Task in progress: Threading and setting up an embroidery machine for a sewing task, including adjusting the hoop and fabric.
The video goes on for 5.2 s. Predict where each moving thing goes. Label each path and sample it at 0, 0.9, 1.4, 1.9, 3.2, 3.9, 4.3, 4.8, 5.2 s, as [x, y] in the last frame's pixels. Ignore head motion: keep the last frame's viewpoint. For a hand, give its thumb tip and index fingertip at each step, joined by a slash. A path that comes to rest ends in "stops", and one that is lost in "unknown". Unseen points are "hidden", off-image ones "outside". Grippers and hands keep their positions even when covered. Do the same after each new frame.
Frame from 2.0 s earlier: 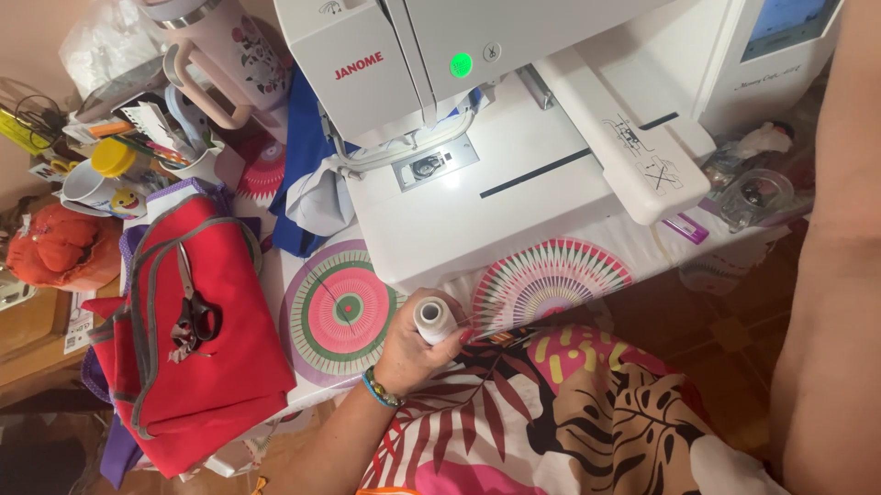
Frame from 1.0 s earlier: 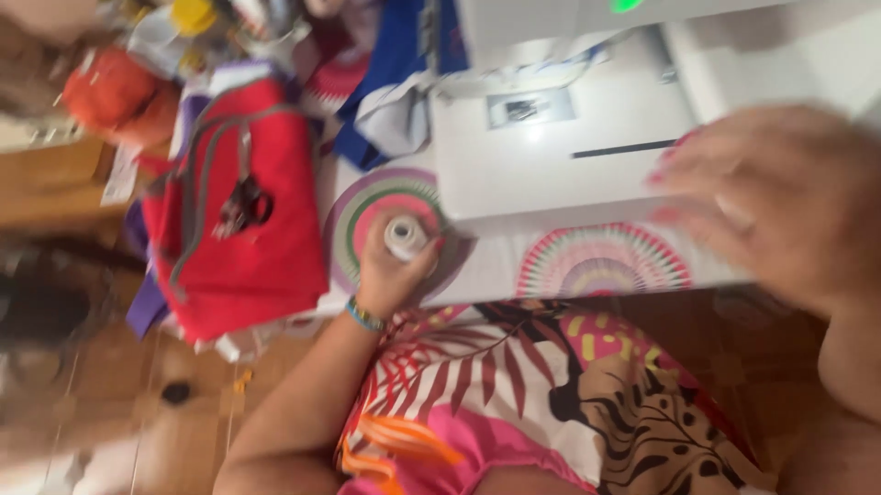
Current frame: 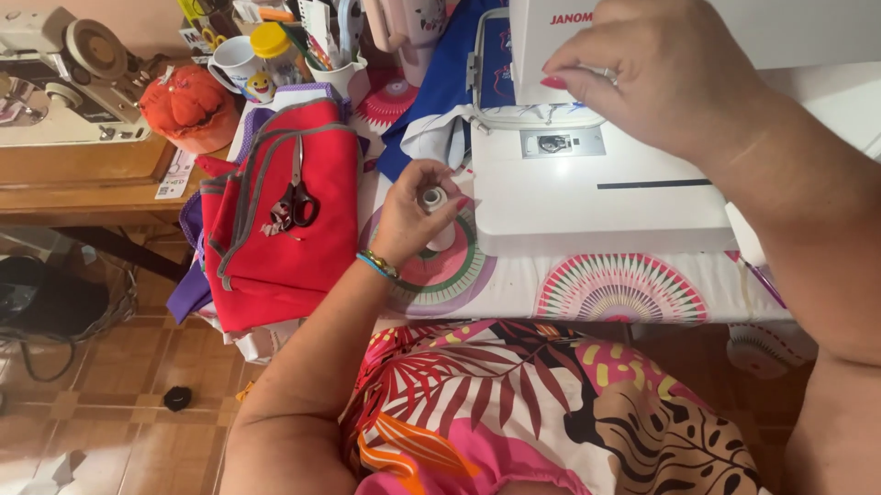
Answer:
left hand: [462, 201]/[448, 174] [472, 25]/[479, 42] outside/[403, 12] outside outside [512, 80]/[550, 76] [428, 34]/[448, 40] [404, 14]/[420, 28] [424, 17]/[433, 36]
right hand: [550, 78]/[555, 75] [631, 128]/[654, 77] [611, 128]/[663, 45] [691, 18]/outside outside outside outside [599, 139]/[657, 52] [414, 361]/[404, 356]

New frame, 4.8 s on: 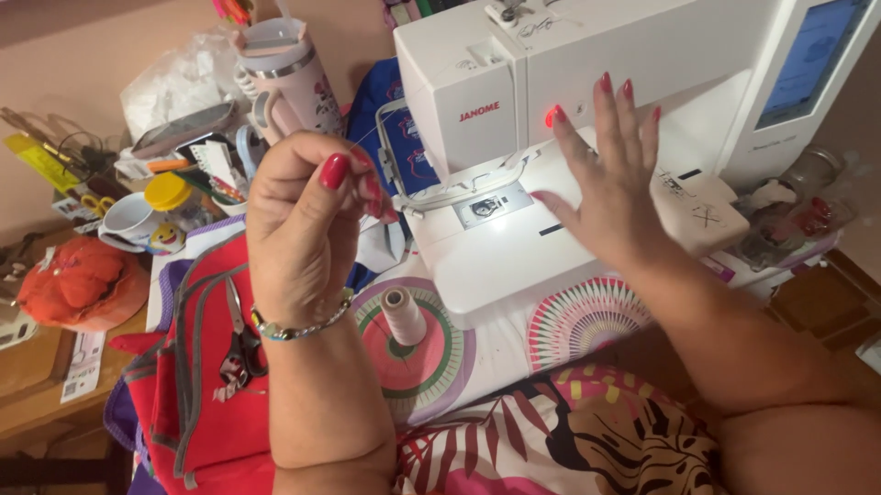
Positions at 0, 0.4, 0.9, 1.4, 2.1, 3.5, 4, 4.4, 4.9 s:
left hand: [336, 163]/[354, 169] [355, 159]/[368, 171] [377, 157]/[388, 172] [390, 151]/[401, 162] [359, 152]/[371, 157] [336, 155]/[349, 170] [336, 146]/[351, 164] [333, 145]/[348, 162] [330, 141]/[340, 167]
right hand: [527, 196]/[552, 118] [434, 475]/[420, 473] [429, 463]/[420, 461] [432, 462]/[422, 460] [420, 491]/[423, 478] [429, 464]/[432, 454] [431, 464]/[434, 453] [438, 460]/[429, 455] [441, 461]/[431, 458]

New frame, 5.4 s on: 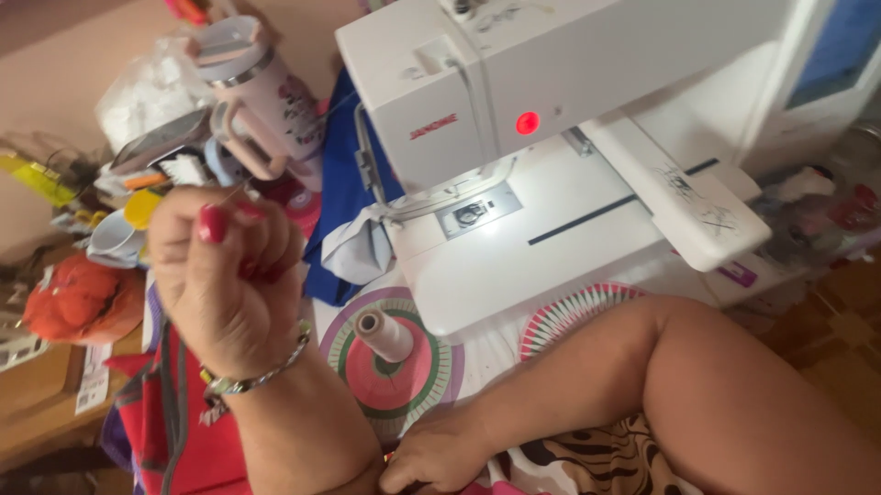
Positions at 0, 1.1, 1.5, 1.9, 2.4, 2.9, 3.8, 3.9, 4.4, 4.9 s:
left hand: [216, 216]/[245, 230] [213, 215]/[246, 232] [219, 216]/[251, 231] [247, 229]/[273, 239] [282, 260]/[301, 266] [306, 249]/[327, 257] [272, 232]/[330, 245] [269, 228]/[328, 240] [300, 201]/[323, 211] [327, 210]/[328, 235]

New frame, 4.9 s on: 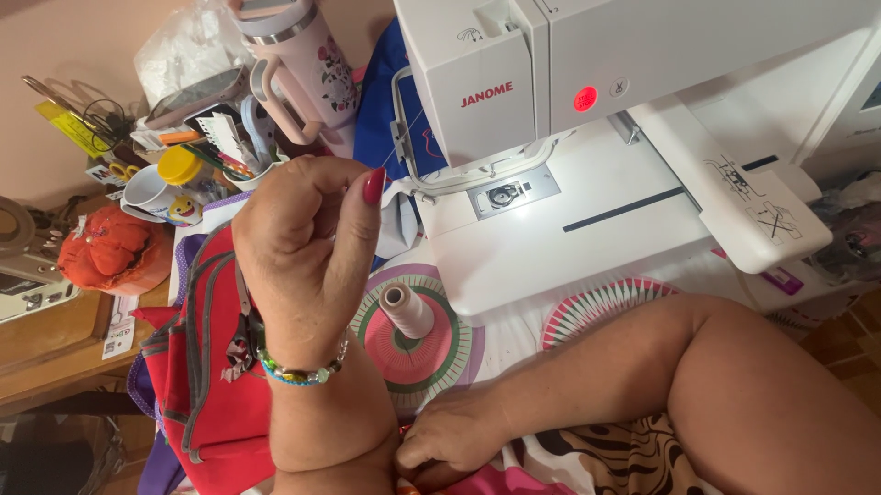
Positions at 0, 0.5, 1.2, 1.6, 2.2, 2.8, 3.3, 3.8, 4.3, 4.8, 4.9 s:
left hand: [371, 175]/[368, 201] [356, 187]/[348, 213] [370, 188]/[362, 213] [375, 188]/[368, 216] [373, 188]/[371, 214] [368, 185]/[367, 211] [339, 196]/[342, 195] [392, 179]/[383, 164] [403, 192]/[385, 184] [338, 190]/[344, 204] [344, 185]/[346, 204]

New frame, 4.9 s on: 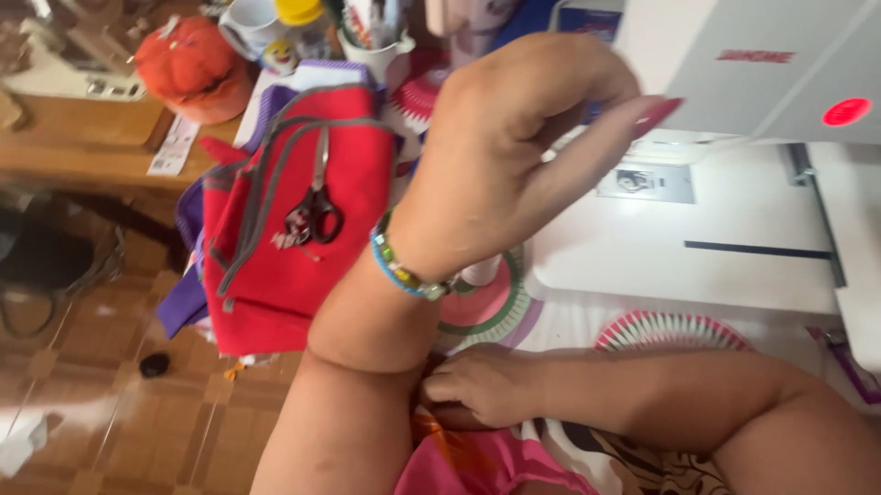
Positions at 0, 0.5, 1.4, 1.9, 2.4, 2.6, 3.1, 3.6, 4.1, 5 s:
left hand: [659, 104]/[624, 128] [658, 107]/[621, 137] [630, 110]/[595, 145] [625, 114]/[595, 148] [627, 117]/[594, 147] stops

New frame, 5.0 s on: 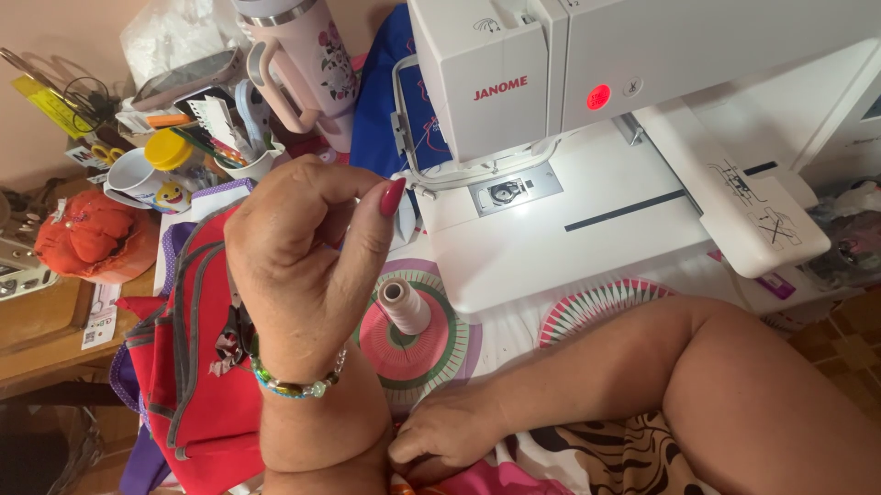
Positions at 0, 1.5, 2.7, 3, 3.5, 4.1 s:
left hand: [391, 179]/[381, 210] [143, 394]/[60, 409] [237, 378]/[193, 382] [213, 342]/[151, 340] [380, 214]/[351, 194] [390, 186]/[376, 213]
right hand: [412, 485]/[413, 465] [460, 425]/[455, 415] [438, 461]/[443, 445] [435, 477]/[432, 455] outside/[401, 492] [410, 485]/[402, 476]

